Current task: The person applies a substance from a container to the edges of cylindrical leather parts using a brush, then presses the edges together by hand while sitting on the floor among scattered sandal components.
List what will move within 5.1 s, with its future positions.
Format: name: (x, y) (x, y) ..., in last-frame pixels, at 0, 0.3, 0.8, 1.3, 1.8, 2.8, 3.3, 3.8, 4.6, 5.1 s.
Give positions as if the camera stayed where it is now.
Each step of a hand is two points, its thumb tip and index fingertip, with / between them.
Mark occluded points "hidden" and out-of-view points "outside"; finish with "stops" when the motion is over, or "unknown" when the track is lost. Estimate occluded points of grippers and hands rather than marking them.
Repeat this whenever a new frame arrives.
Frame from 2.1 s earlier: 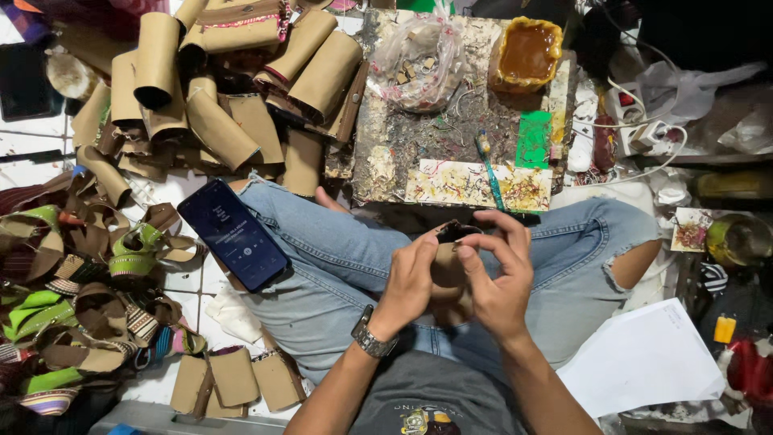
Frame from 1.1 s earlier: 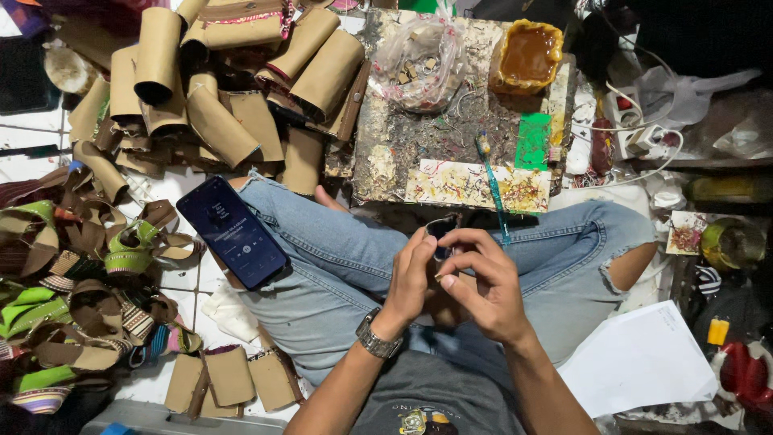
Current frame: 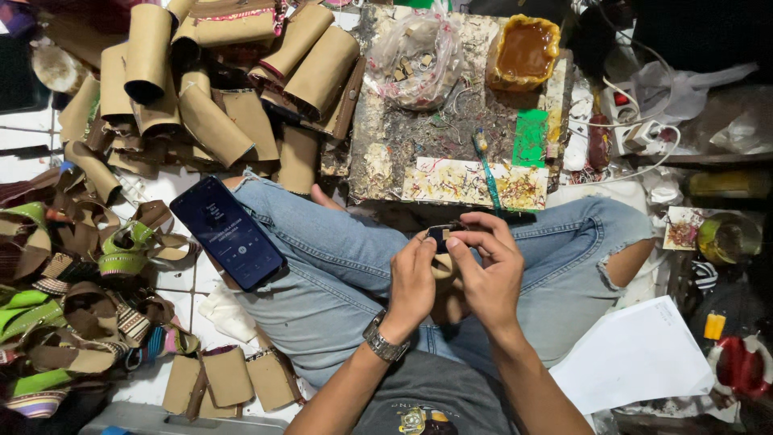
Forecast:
tan leather cylinder: (443, 253) (446, 251) (450, 249) (453, 249) (455, 247) (463, 244) stops
left hand: (429, 239)/(447, 239) (430, 240)/(449, 249) (432, 242)/(452, 237) (437, 245)/(454, 231) (434, 244)/(449, 226) (445, 248)/(458, 223) (440, 246)/(452, 224) stops
right hand: (453, 240)/(453, 235) (453, 240)/(453, 235) (450, 238)/(451, 236) (452, 236)/(456, 238) (455, 232)/(469, 243) (456, 231)/(482, 224) (455, 229)/(477, 217) (453, 232)/(476, 212) (454, 230)/(469, 212) (451, 231)/(468, 211)

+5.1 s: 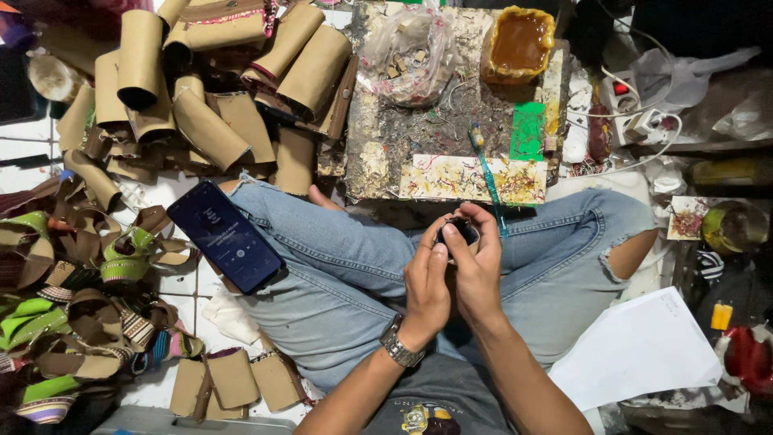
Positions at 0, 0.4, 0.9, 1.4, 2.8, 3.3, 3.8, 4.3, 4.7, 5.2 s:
tan leather cylinder: (457, 239) (458, 241) (457, 244) (454, 244) (449, 244) (424, 247) (429, 237) (319, 109) (192, 84) (219, 88)
left hand: (437, 246)/(447, 218) (436, 251)/(441, 215) (440, 254)/(449, 219) (432, 248)/(443, 218) (427, 247)/(441, 218) (387, 239)/(411, 214) (343, 230)/(363, 204) (373, 246)/(383, 225) (388, 244)/(388, 241) (398, 257)/(388, 268)
right hand: (448, 228)/(465, 208) (450, 229)/(467, 205) (452, 233)/(464, 205) (451, 234)/(461, 206) (442, 235)/(451, 204) (458, 255)/(444, 203) (420, 260)/(428, 237) (307, 135)/(301, 83) (208, 112)/(165, 53) (219, 165)/(196, 136)

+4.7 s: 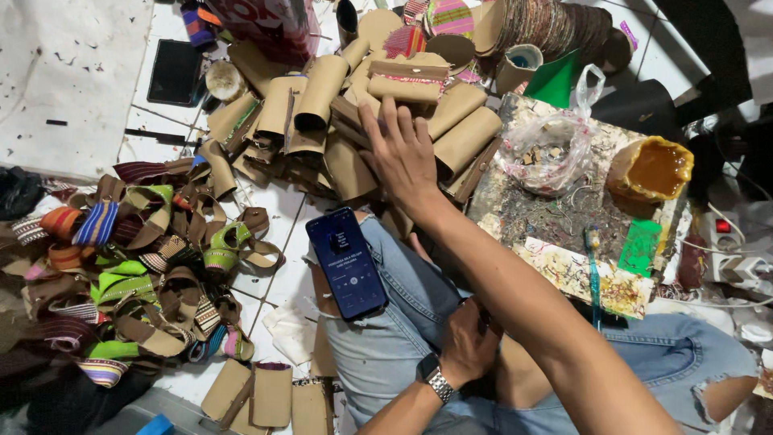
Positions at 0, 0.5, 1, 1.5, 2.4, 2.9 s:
tan leather cylinder: (355, 123) (375, 133) stops
flat tan leather piece: (272, 395) (272, 395) (272, 395) (272, 395) (268, 392) (275, 370)
left hand: (496, 317)/(492, 312) (501, 332)/(486, 339) (351, 368)/(372, 361) (303, 356)/(267, 348) (256, 390)/(257, 389) (264, 369)/(258, 370)
right hand: (365, 151)/(365, 101) (377, 204)/(374, 176) (470, 320)/(462, 312) (491, 323)/(483, 315) (489, 312)/(483, 305) (484, 311)/(477, 303)

